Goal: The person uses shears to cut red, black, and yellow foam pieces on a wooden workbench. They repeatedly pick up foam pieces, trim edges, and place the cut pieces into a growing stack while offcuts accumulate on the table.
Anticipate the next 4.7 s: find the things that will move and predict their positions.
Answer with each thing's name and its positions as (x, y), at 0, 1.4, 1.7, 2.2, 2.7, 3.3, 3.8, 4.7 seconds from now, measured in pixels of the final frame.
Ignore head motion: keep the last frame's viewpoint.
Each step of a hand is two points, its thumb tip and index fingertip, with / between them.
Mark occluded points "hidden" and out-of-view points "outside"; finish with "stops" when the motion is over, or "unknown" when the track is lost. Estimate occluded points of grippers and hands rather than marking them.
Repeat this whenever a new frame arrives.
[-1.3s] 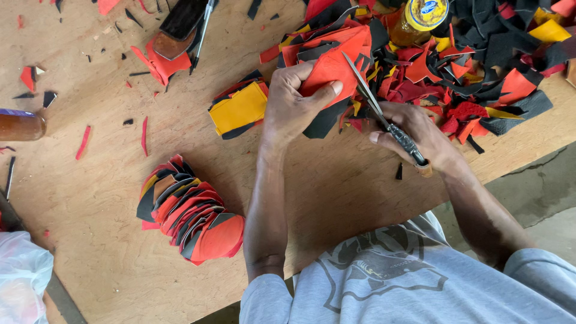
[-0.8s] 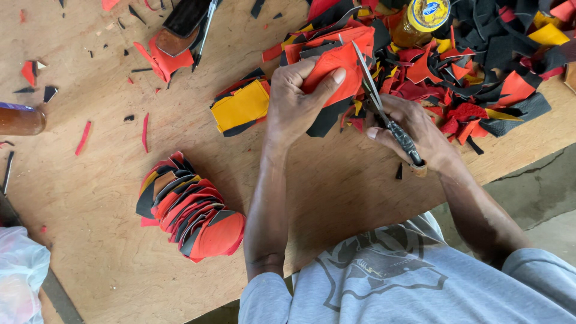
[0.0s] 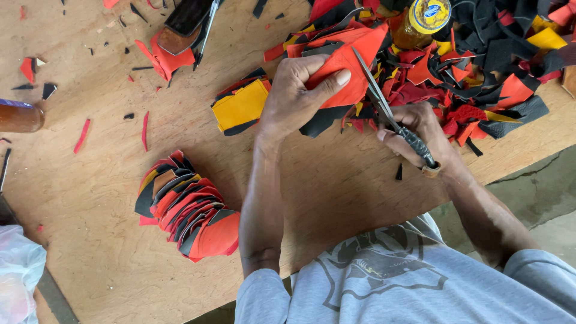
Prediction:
large metal shears: (392, 119) (403, 125) (406, 115) (392, 102) (405, 104) (398, 106) (391, 117) (374, 121)
red foam piece with black corner: (347, 67) (387, 102) (265, 90) (242, 112) stops
red and black curved foam piece: hidden (334, 77) (334, 77) (334, 77) (334, 77) (334, 77) (328, 75) (319, 62)
left hand: (350, 73)/(337, 81) (375, 104)/(369, 87) (263, 84)/(262, 68) (284, 92)/(272, 58) (316, 97)/(306, 62) (309, 97)/(318, 67) (322, 69)/(300, 43) (335, 63)/(335, 56)
right hand: (380, 135)/(388, 138) (385, 140)/(389, 150) (386, 127)/(393, 140) (370, 118)/(380, 130) (384, 115)/(392, 126) (381, 119)/(388, 128) (374, 134)/(378, 139) (354, 134)/(359, 141)

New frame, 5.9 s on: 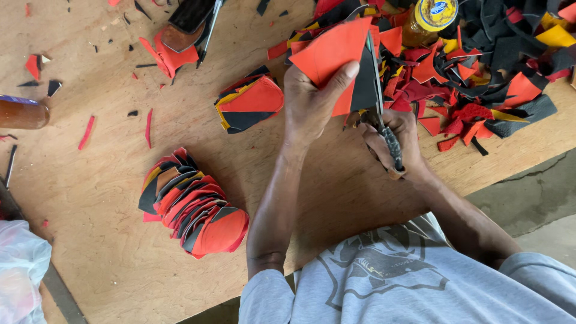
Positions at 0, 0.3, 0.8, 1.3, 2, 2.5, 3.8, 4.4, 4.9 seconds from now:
large metal shears: (380, 117) (384, 107) (388, 109) (391, 107) (373, 108) (372, 105) (380, 120) (386, 120) (385, 119)
red and black curved foam piece: (337, 63) (348, 75) (355, 83) (344, 60) (327, 54) (327, 57) (325, 64) (360, 65) (379, 60)
left hand: (353, 65)/(349, 53) (358, 67)/(359, 54) (366, 78)/(368, 72) (329, 70)/(307, 39) (350, 73)/(344, 63) (351, 69)/(342, 59) (349, 75)/(343, 62) (367, 76)/(358, 65) (370, 70)/(366, 58)
right hand: (362, 126)/(368, 136) (371, 124)/(364, 117) (370, 120)/(374, 127) (371, 119)/(376, 129) (355, 125)/(354, 124) (351, 122)/(351, 118) (373, 134)/(375, 138) (375, 136)/(377, 138) (374, 135)/(379, 139)

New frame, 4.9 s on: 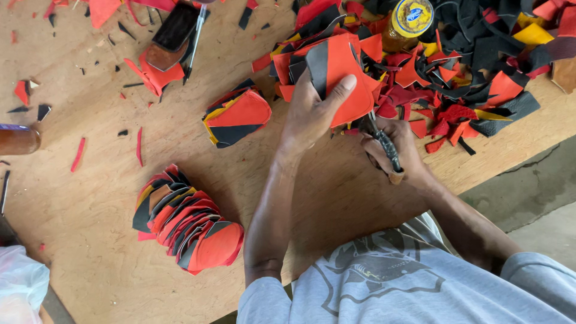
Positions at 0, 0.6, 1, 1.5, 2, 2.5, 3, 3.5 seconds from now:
large metal shears: (373, 124) (371, 111) (369, 109) (371, 108) (402, 102) (397, 108) (376, 128) (371, 121)
red and black curved foam piece: (342, 77) (195, 167) (231, 153) (236, 160) stops
dark gray foam piece with red strip: hidden (325, 89) (325, 89) (325, 89) (325, 89) (326, 81) (302, 74) (318, 64)
small stack of red, black and yellow foam: (235, 115) (235, 115) (246, 117) (244, 119) (228, 130) stops
left hand: (351, 79)/(348, 69) (258, 125)/(253, 93) (262, 141)/(236, 96) (279, 144)/(228, 75) (305, 99)/(297, 60) (319, 79)/(310, 73) (293, 59)/(283, 54) (327, 81)/(311, 59)
right hand: (364, 140)/(370, 144) (360, 128)/(364, 137) (356, 127)/(365, 137) (358, 126)/(368, 135) (382, 118)/(390, 127) (377, 123)/(385, 131) (361, 146)/(369, 148) (353, 137)/(355, 144)

